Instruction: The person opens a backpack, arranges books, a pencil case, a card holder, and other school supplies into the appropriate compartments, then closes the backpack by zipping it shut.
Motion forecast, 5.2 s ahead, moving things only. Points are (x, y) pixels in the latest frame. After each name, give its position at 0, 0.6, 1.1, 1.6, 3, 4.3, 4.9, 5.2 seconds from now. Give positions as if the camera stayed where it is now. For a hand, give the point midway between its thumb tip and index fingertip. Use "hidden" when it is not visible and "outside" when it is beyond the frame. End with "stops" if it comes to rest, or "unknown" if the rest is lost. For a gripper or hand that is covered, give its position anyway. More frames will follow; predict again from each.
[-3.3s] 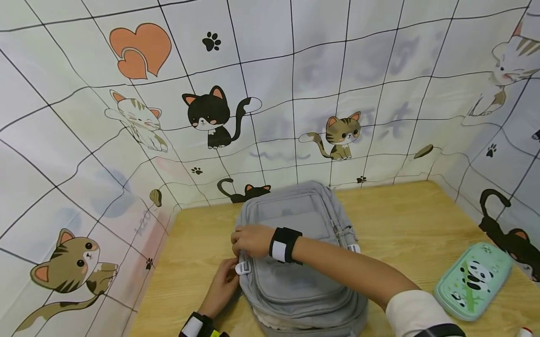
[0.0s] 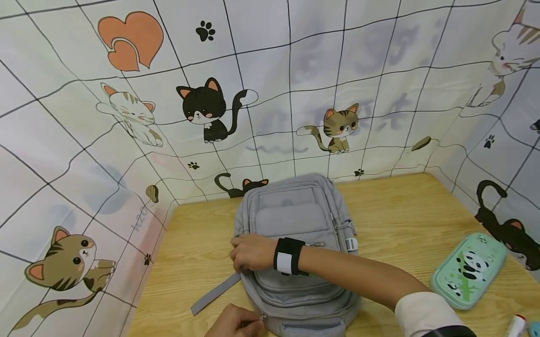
left hand: (261, 328) (277, 327) (269, 308) (281, 322) (274, 321) (280, 326) (251, 203) (257, 205)
right hand: (242, 275) (245, 274) (279, 320) (299, 332) (349, 305) (349, 297) (348, 229) (346, 229)

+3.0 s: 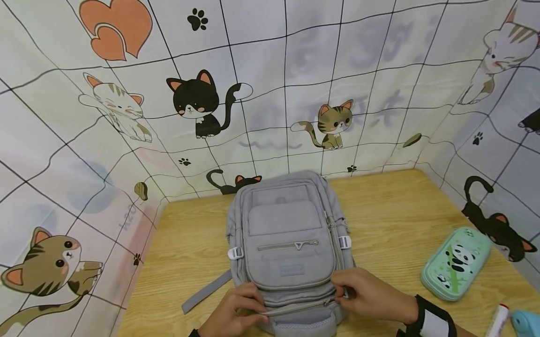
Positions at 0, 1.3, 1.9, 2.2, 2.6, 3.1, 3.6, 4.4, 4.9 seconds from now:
gray backpack: (289, 251) (291, 251) (292, 252) (291, 250) (293, 255) (295, 260) (294, 259) (285, 266) (286, 265)
left hand: (270, 319) (276, 324) (245, 200) (250, 202) (233, 238) (224, 235) (259, 201) (220, 238) unknown
right hand: (344, 301) (344, 293) (342, 225) (340, 225) (328, 219) (333, 215) (360, 258) (329, 224) (334, 212)

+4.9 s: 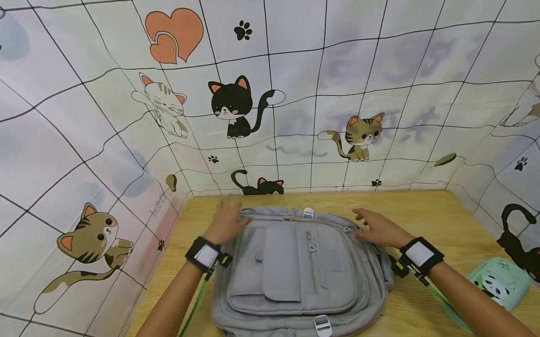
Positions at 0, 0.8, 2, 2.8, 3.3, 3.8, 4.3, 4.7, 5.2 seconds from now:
right hand: (355, 222) (371, 241) (375, 240) (375, 241) (378, 241) (380, 242) (374, 239) (313, 213) (298, 218)

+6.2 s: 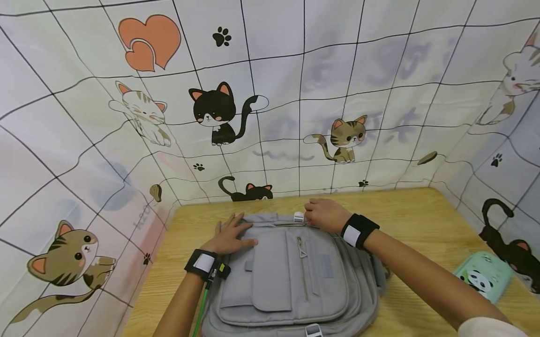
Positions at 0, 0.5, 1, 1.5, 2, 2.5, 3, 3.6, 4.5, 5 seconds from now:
gray backpack: (293, 276) (293, 277) (293, 276) (292, 276) (292, 277) (293, 276) (293, 277) (296, 276) (303, 269) (299, 267)
right hand: (313, 223) (324, 225) (335, 227) (350, 236) (363, 255) (367, 268) (355, 264) (328, 230) (358, 253) (332, 228)

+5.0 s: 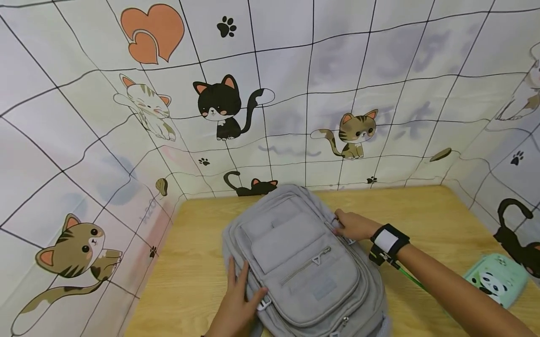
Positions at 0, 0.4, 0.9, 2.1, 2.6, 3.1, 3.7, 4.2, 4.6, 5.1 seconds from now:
left hand: (260, 273) (262, 248) unknown
right hand: (339, 226) (356, 239) (357, 247) (331, 314) (333, 313) (334, 317) (336, 319) stops

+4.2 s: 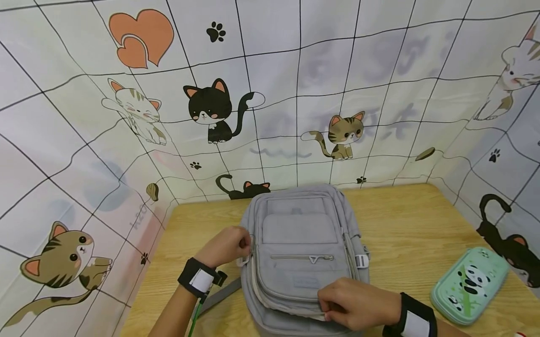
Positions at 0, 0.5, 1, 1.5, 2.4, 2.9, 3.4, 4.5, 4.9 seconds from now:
mint green panda pencil case: (470, 285) (470, 285) (470, 285) (470, 285) (470, 285) (453, 278) (449, 271) (304, 260) (303, 246)
left hand: (251, 249) (252, 240) (253, 237) (281, 286) (280, 218) (281, 207) (280, 209) (287, 197) (288, 201)
right hand: (331, 317) (332, 319) (332, 319) (328, 277) (446, 229) (450, 250) (442, 243) (295, 257) (293, 235)

